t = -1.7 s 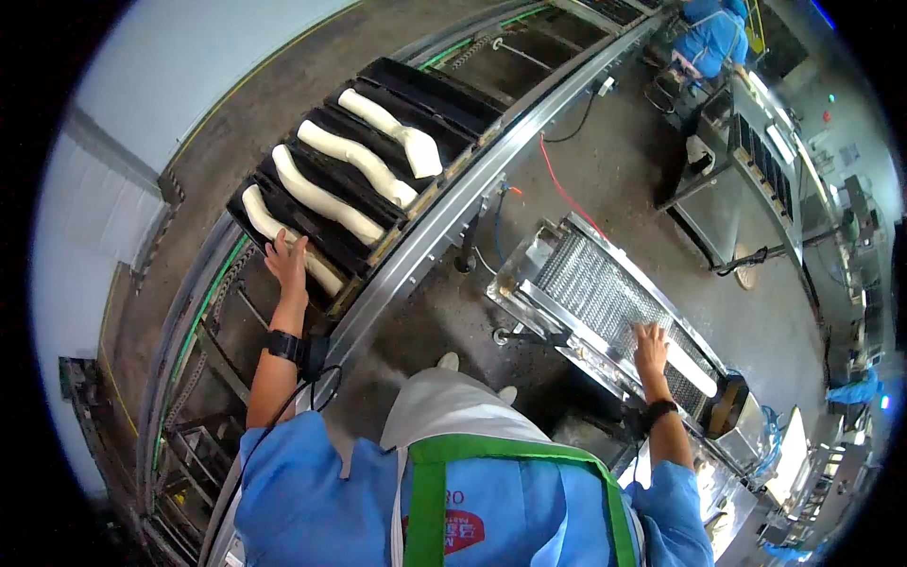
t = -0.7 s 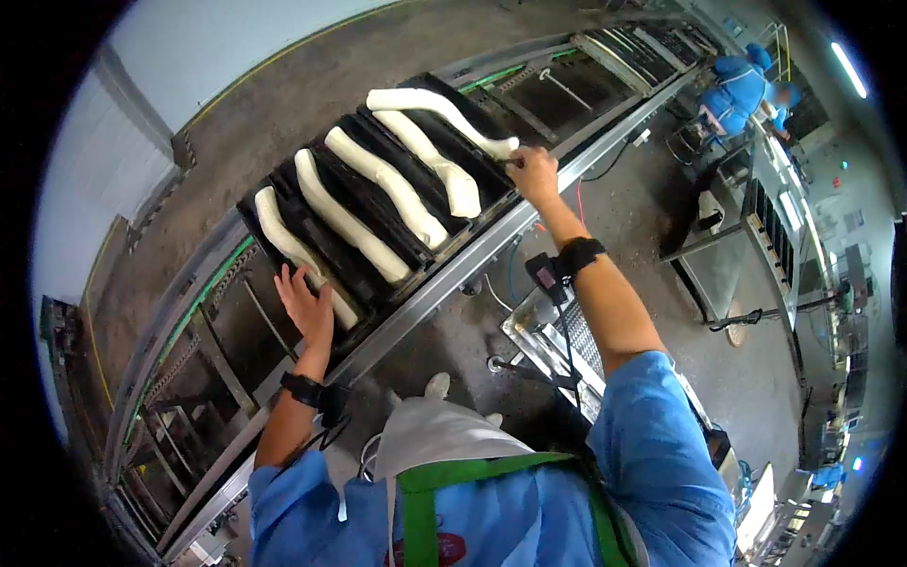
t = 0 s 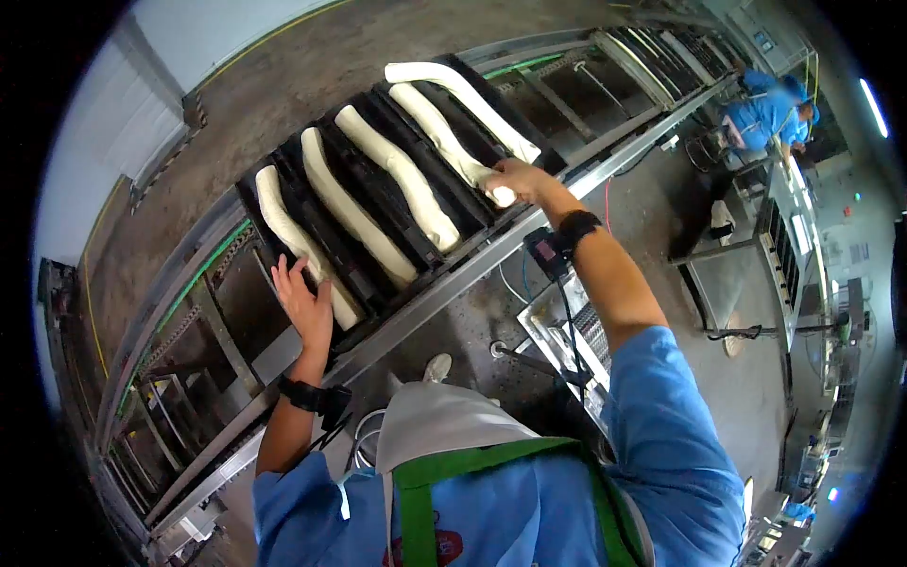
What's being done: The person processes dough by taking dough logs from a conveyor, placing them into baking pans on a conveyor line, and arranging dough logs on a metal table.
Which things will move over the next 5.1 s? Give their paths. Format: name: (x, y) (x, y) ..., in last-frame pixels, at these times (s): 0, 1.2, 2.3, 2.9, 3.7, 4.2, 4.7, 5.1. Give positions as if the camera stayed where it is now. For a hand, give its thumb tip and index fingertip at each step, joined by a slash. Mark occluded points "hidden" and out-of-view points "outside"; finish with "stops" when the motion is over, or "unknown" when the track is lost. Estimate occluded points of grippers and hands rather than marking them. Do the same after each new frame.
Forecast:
long pale dough log: (469, 99) (470, 118) (560, 106) stops
long pale dough log: (448, 143) (512, 112) stops
long pale dough log: hidden hidden (646, 343) (711, 458) (639, 539) (650, 534) stops
long pale dough log: hidden hidden (689, 430) (689, 430) (691, 421) (608, 545) (635, 525) (637, 529)
left hand: (322, 282)/(304, 260) (295, 293)/(279, 268) (545, 241)/(556, 210) (696, 373)/(710, 362) (705, 451)/(702, 443) (644, 513)/(658, 511) (643, 513)/(656, 522) (677, 495)/(682, 498)
right hand: (487, 186)/(489, 180) (518, 171)/(524, 174) (619, 311)/(626, 298) (719, 499)/(723, 495) (616, 560)/(612, 555) outside/(614, 564) (604, 561)/(622, 561) (602, 564)/(621, 564)

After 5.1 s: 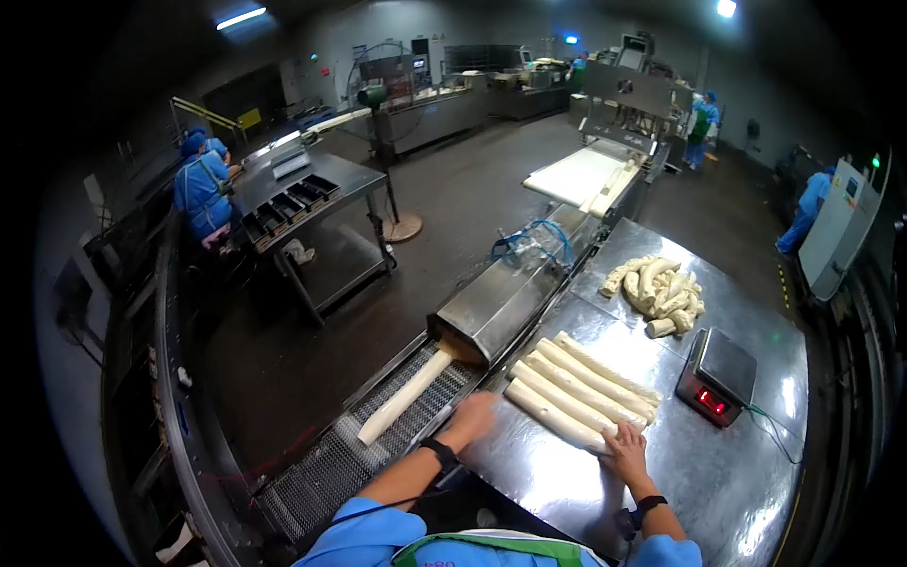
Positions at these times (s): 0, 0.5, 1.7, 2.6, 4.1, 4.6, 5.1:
long pale dough log: (564, 401) (564, 401) hidden (137, 450) (191, 473) stops
long pale dough log: (558, 418) (549, 415) hidden (149, 461) (192, 495) stops
long pale dough log: (405, 397) (385, 411) (166, 508) (190, 531) (201, 530) stops
long pale dough log: hidden hidden (405, 374) hidden (157, 398) (181, 446) (181, 446)
left hand: (492, 411)/(497, 398) (366, 449)/(355, 432) (162, 497)/(169, 501) (210, 515)/(205, 517) stops
right hand: (606, 458)/(606, 433) (598, 458)/(596, 434) (490, 449)/(498, 418) (139, 467)/(141, 461) (131, 391)/(131, 384) (305, 418)/(297, 401) (329, 389)/(320, 380)

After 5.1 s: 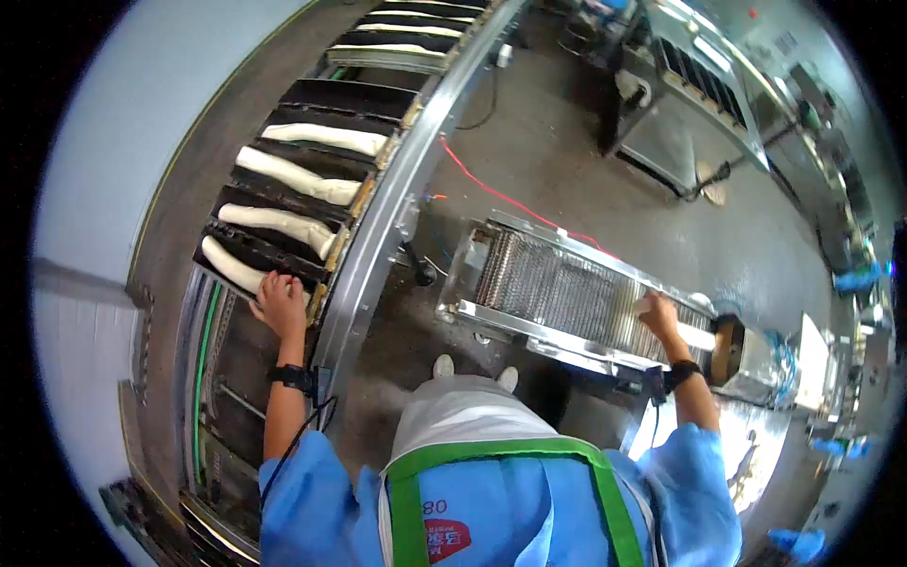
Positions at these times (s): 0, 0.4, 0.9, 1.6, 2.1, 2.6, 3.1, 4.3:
long pale dough log: (299, 177) (299, 177) (299, 177) (294, 185) (438, 26) (438, 26) (438, 26) hidden
long pale dough log: (682, 330) (575, 97) (351, 98) (351, 98) (351, 98) (351, 98) (351, 98) hidden
long pale dough log: hidden hidden hidden hidden (698, 210) (698, 210) (690, 195) (747, 357)
left hand: (294, 282)/(290, 283) (288, 281)/(285, 285) (273, 277)/(267, 272) (275, 164)/(273, 167) (353, 109)/(348, 108) (541, 83)/(544, 82) (633, 145)/(630, 146) (714, 213)/(712, 214)
right hand: (644, 314)/(646, 295) (694, 66)/(687, 53) (459, 143)/(451, 131) (576, 168)/(568, 167) (570, 149)/(561, 149) (651, 195)/(654, 193) (647, 166)/(649, 153) (727, 414)/(729, 419)

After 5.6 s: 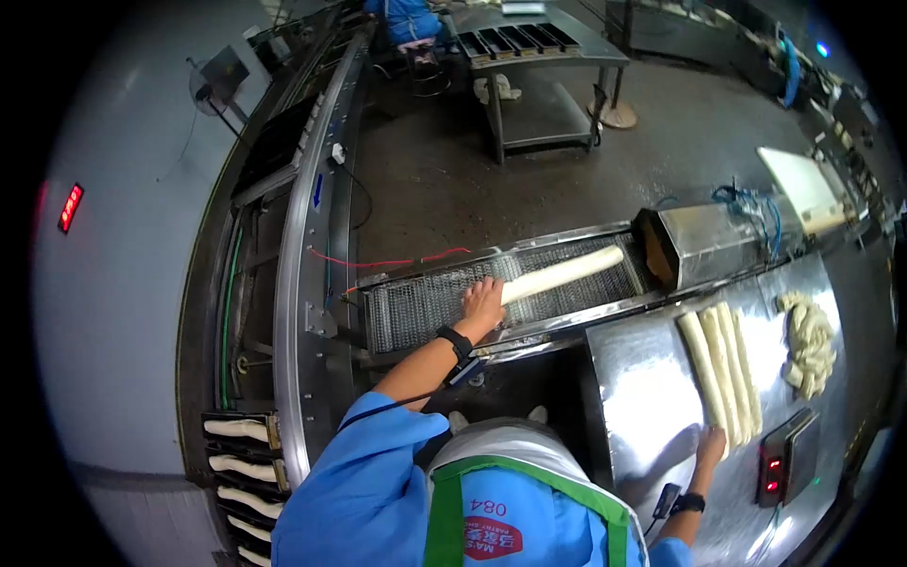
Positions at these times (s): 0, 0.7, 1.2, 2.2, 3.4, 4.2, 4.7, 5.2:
long pale dough log: (706, 380) (706, 380) (698, 387) (696, 374) (650, 363) (202, 289) (220, 317) (220, 317)
long pale dough log: (724, 374) (724, 374) (724, 374) (724, 374) (686, 341) (154, 292) (162, 316) (162, 316)
long pale dough log: (550, 276) (499, 291) (446, 304) (181, 315) (181, 315) (206, 381) (211, 388) (178, 441)
long pale dough log: hidden (624, 265) (624, 265) (624, 265) (234, 253) (215, 350) (215, 350) (201, 346)
long pale dough log: hidden hidden hidden hidden (599, 262) (572, 263) (557, 263) (423, 225)
left hand: (498, 308)/(500, 284) (451, 334)/(443, 311) (427, 319)/(431, 316) (354, 248)/(360, 250) (195, 254)/(202, 246) (234, 375)/(228, 374) (243, 382)/(234, 378) (254, 342)/(257, 329)
right hand: (703, 431)/(714, 422) (708, 425)/(723, 409) (688, 438)/(708, 418) (679, 428)/(702, 412) (650, 345)/(655, 332) (203, 279)/(208, 254) (507, 293)/(492, 270) (429, 187)/(427, 162)

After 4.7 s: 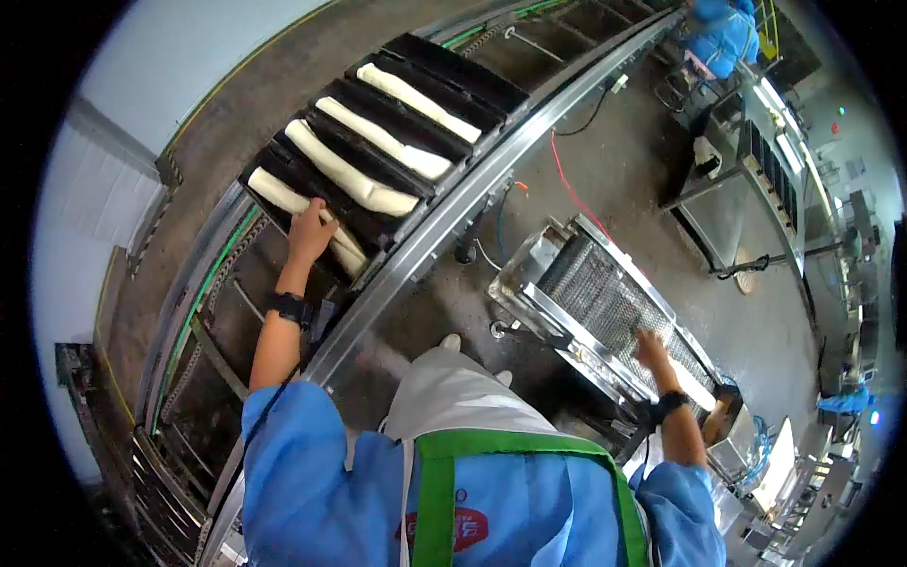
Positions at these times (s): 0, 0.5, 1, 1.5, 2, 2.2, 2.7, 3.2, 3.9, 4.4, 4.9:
long pale dough log: (383, 139) (383, 139) (358, 157) (318, 190) (271, 210) (271, 210) (271, 210) hidden hidden hidden hidden
long pale dough log: (308, 217) (221, 302) (221, 302) (221, 302) (221, 302) (221, 302) (221, 302) hidden hidden hidden hidden
long pale dough log: (344, 174) (361, 167) (269, 209) (269, 209) (269, 209) (269, 209) (269, 209) hidden hidden hidden hidden
long pale dough log: (683, 378) (710, 330) (501, 53) (400, 108) (365, 136) (357, 152) (331, 192) hidden hidden hidden hidden
long pale dough log: hidden hidden hidden (709, 373) (709, 373) (709, 373) (683, 326) (721, 356) (658, 501) (646, 499) (655, 506)
long pale dough log: hidden hidden hidden hidden hidden hidden hidden (705, 397) (705, 397) (693, 384) (687, 491)
left hand: (336, 222)/(324, 206) (402, 199)/(415, 187) (429, 196)/(421, 175) (396, 217)/(382, 217) (388, 170)/(398, 164) (375, 189)/(382, 182) (349, 296)/(334, 284) (436, 194)/(430, 188) (665, 386)/(671, 380) (666, 362)/(684, 352) (646, 486)/(643, 488)
right hand: (631, 357)/(635, 330) (726, 301)/(738, 283) (566, 61)/(593, 43) (627, 278)/(627, 270) (632, 324)/(627, 320) (626, 308)/(620, 306) (596, 303)/(600, 290) (662, 316)/(677, 312) (603, 539)/(608, 539) (598, 536)/(600, 543) (614, 538)/(618, 551)

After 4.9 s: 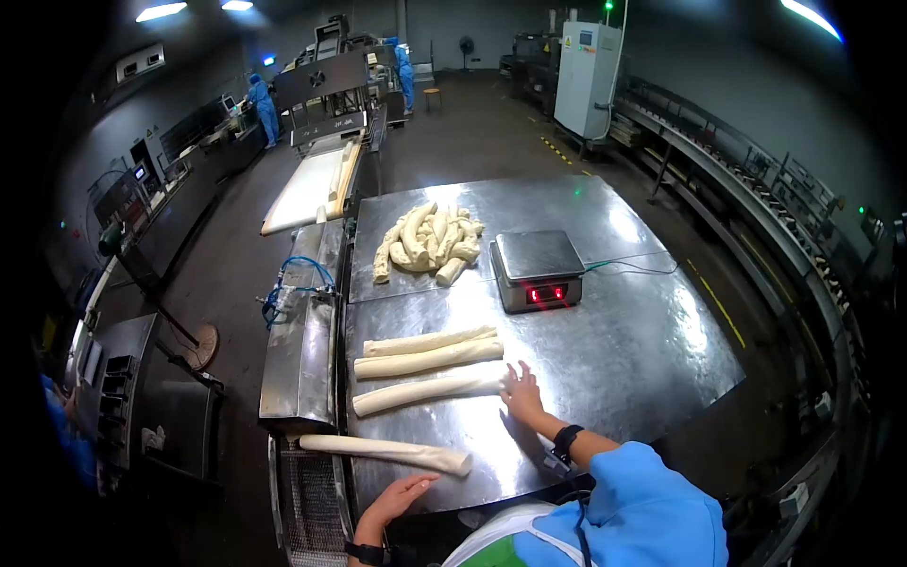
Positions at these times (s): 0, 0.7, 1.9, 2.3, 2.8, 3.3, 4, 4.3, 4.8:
long pale dough log: (387, 451) (379, 419) (408, 417) (398, 425) (398, 425) (398, 425) (416, 424) stops
long pale dough log: hidden (301, 446) (300, 491) (303, 498) (302, 524) (418, 438) (428, 413) (432, 415) (416, 416)
long pale dough log: hidden hidden hidden hidden hidden (257, 547) (257, 547) (257, 547) (295, 528)
left hand: (429, 490)/(433, 474) (351, 541)/(348, 533) (323, 529)/(299, 516) (325, 546)/(300, 534) (320, 546)/(316, 538) (386, 493)/(373, 472) outside outside (333, 554)/(305, 547)
right hand: (501, 394)/(510, 367) (416, 419)/(405, 402) (422, 403)/(418, 392) (405, 498)/(381, 474) (447, 438)/(435, 412) (452, 418)/(455, 417) (397, 428)/(384, 409) (403, 427)/(384, 408) (494, 406)/(470, 388)

